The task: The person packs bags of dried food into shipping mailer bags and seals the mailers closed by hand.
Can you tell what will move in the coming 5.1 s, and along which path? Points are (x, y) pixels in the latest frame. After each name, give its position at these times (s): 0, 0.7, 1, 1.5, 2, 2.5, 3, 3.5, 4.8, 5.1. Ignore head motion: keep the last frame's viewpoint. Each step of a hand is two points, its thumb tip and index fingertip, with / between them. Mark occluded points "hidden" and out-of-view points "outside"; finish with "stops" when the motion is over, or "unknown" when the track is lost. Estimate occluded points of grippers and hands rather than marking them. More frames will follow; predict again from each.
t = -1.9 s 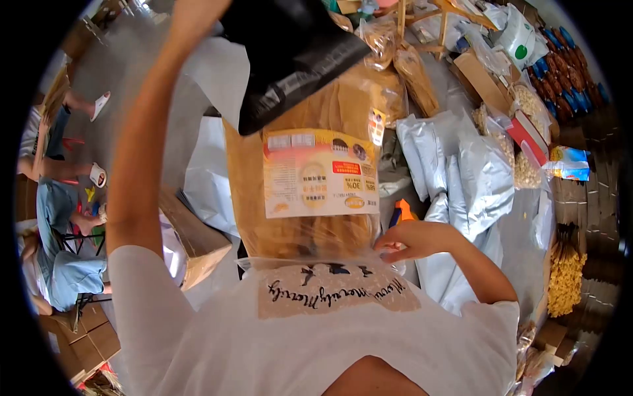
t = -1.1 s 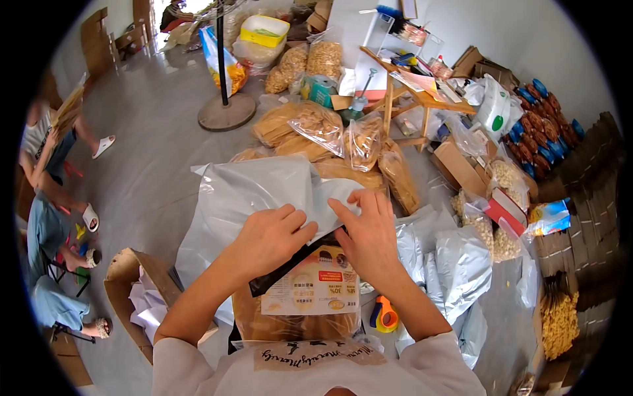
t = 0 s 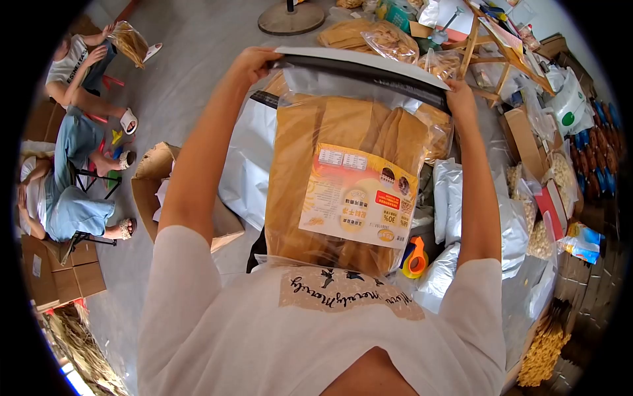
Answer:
clear labeled bag of dried tofu sheets: (344, 180) (344, 180) (344, 180) (360, 165) (376, 149) hidden hidden hidden hidden hidden
gray plastic mailer bag: (361, 71) (373, 85) (366, 109) (350, 164) (381, 148) (395, 180) (400, 179) (391, 183) (365, 191) (360, 193)
left hand: (274, 54)/(280, 52) (296, 68)/(304, 72) (288, 113)/(290, 130) (264, 231)/(270, 234) (277, 95)/(297, 71) (319, 189)/(336, 166) (324, 227)/(341, 206) (309, 241)/(327, 224) (295, 224)/(308, 207) (289, 239)/(300, 229)
right hand: (447, 90)/(445, 82) (445, 129)/(447, 119) (446, 165)/(447, 149) (414, 267)/(410, 245) (513, 175)/(509, 157) (478, 269)/(470, 258) (364, 210)/(367, 189) (402, 213)/(405, 193) (445, 251)/(447, 233) (453, 245)/(454, 228)

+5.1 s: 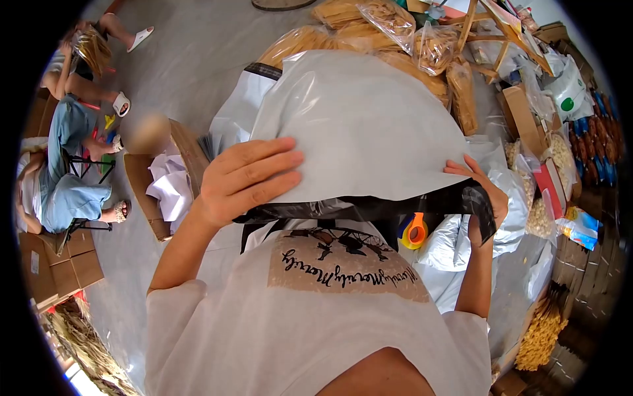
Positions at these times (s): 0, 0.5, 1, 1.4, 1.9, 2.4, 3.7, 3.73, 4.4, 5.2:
gray plastic mailer bag: (358, 131) (354, 125) (345, 147) (346, 142) (344, 145) (337, 147) (360, 154) (360, 154) (352, 147) (357, 141)
left hand: (283, 181)/(295, 168) (260, 153)/(264, 154) (268, 206)/(273, 199) (261, 186)/(260, 181) (270, 179)/(266, 176) (256, 182)/(253, 178) (248, 208)/(231, 203) (248, 208)/(232, 202) (264, 164)/(261, 167) (312, 170)/(295, 146)
right hand: (459, 192)/(458, 176) (464, 196)/(453, 181) (422, 227)/(420, 225) (431, 208)/(431, 204) (433, 197)/(430, 199) (279, 167)/(276, 166) (413, 291)/(429, 250) (411, 287)/(428, 252) (421, 202)/(419, 207) (400, 195)/(410, 180)

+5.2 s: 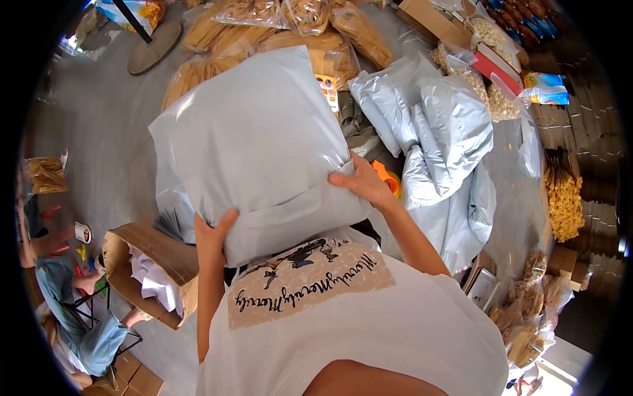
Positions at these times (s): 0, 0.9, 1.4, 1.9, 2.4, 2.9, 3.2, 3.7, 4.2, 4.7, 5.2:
gray plastic mailer bag: (262, 153) (270, 123) (469, 91) (462, 110) stops
clear labeled bag of dried tofu sheets: (326, 74) (326, 74) (326, 74) (326, 74) (326, 74) (304, 79) (297, 74) (278, 54) (210, 79) (222, 155) (231, 112)
gray plastic mailer bag: hidden hidden (179, 152) (179, 152) (179, 152) (179, 152) (179, 152) (179, 152) (179, 152) (179, 152) (185, 171)
left hand: (234, 212)/(214, 195) (196, 142)/(223, 138) (294, 81)/(305, 80) (253, 124)/(253, 120) (274, 144)/(269, 138) (297, 129)/(282, 125) (296, 117)/(289, 112) (249, 70)/(254, 56) (140, 102)/(149, 73) (162, 158)/(169, 162) (182, 137)/(184, 144)
right hand: (329, 180)/(337, 154) (342, 139)/(327, 140) (498, 139)/(486, 126) (475, 178)/(467, 171) (342, 115)/(345, 113) (323, 122)/(331, 121) (330, 110)/(334, 113) (320, 39)/(320, 51) (299, 32)/(296, 28) (342, 233)/(335, 230) (340, 223)/(343, 224)

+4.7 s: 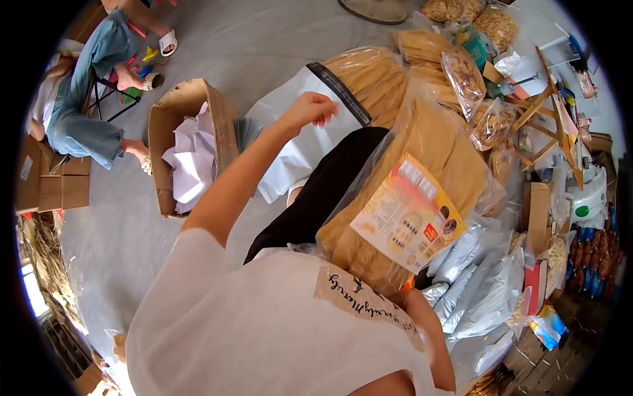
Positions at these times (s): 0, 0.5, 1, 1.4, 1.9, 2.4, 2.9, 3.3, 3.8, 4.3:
clear labeled bag of dried tofu sheets: (410, 198) (427, 164) (426, 164) (425, 202) stops
gray plastic mailer bag: (297, 134) (305, 118) (303, 125) (339, 91) (496, 86) (500, 109) (465, 108) (465, 121) (464, 144) (404, 184)
left hand: (334, 107)/(335, 116) (334, 95)/(328, 100) (301, 98)/(302, 96) (387, 44)/(392, 45) (514, 113)/(523, 112) (430, 32)/(437, 26) (410, 53)/(413, 49) (398, 87)/(403, 86) (396, 98)/(394, 115) (300, 210)/(301, 200)
right hand: (389, 307)/(385, 300) (392, 299)/(390, 300) (393, 297)/(389, 298) (514, 207)/(510, 212) (517, 151)/(537, 126) (555, 153)/(561, 159) (519, 165)/(521, 163) (490, 183)/(491, 181) (506, 228)/(510, 221) (424, 287)/(427, 282)

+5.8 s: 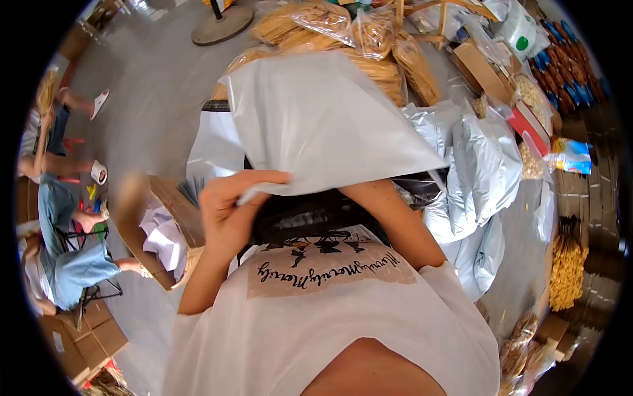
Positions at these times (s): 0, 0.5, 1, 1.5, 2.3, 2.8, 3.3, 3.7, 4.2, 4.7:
gray plastic mailer bag: (321, 129) (319, 137) (300, 137) (309, 147) (299, 136) (296, 119) (300, 151) (297, 147) (301, 149) (300, 152)
left hand: (269, 193)/(283, 179) (216, 196)/(228, 193) (199, 197)/(210, 190) (180, 182)/(184, 170) (236, 148)/(244, 118) (227, 148)/(231, 139) (254, 231)/(253, 224) (242, 231)/(240, 229) (242, 213)/(240, 215) (246, 207)/(245, 203)
right hand: (333, 157)/(323, 135) (375, 184)/(371, 165) (424, 227)/(420, 219) (424, 179)/(427, 138) (407, 174)/(412, 150) (420, 151)/(412, 141) (388, 204)/(387, 204) (411, 192)/(404, 194) (396, 190)/(392, 186) (396, 192)/(394, 192)

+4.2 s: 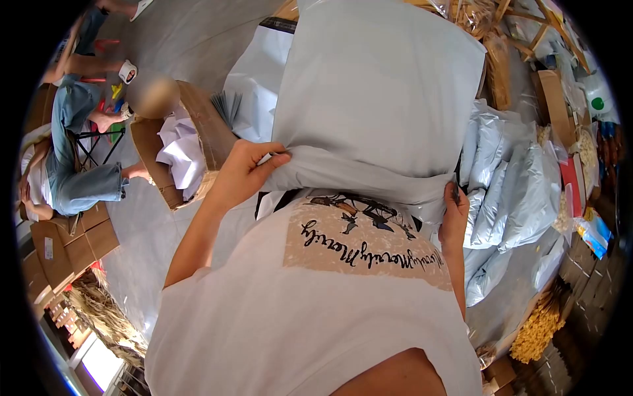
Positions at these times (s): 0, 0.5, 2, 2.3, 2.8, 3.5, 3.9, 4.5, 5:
gray plastic mailer bag: (376, 104) (373, 107) (358, 88) (361, 90) (368, 98) (378, 126) (380, 124) (378, 122) (386, 118)
left hand: (286, 155)/(282, 156) (293, 149)/(292, 143) (274, 138)/(274, 131) (268, 137)/(267, 135) (270, 152)/(261, 149) (261, 194)/(241, 185) (263, 190)/(240, 183) (266, 164)/(248, 162) (257, 126)/(245, 132)
right hand: (451, 186)/(447, 180) (451, 189)/(447, 187) (323, 130)/(317, 128) (285, 122)/(286, 122) (294, 128)/(299, 127) (532, 248)/(538, 249) (471, 263)/(474, 260) (417, 248)/(424, 234) (450, 197)/(451, 198)

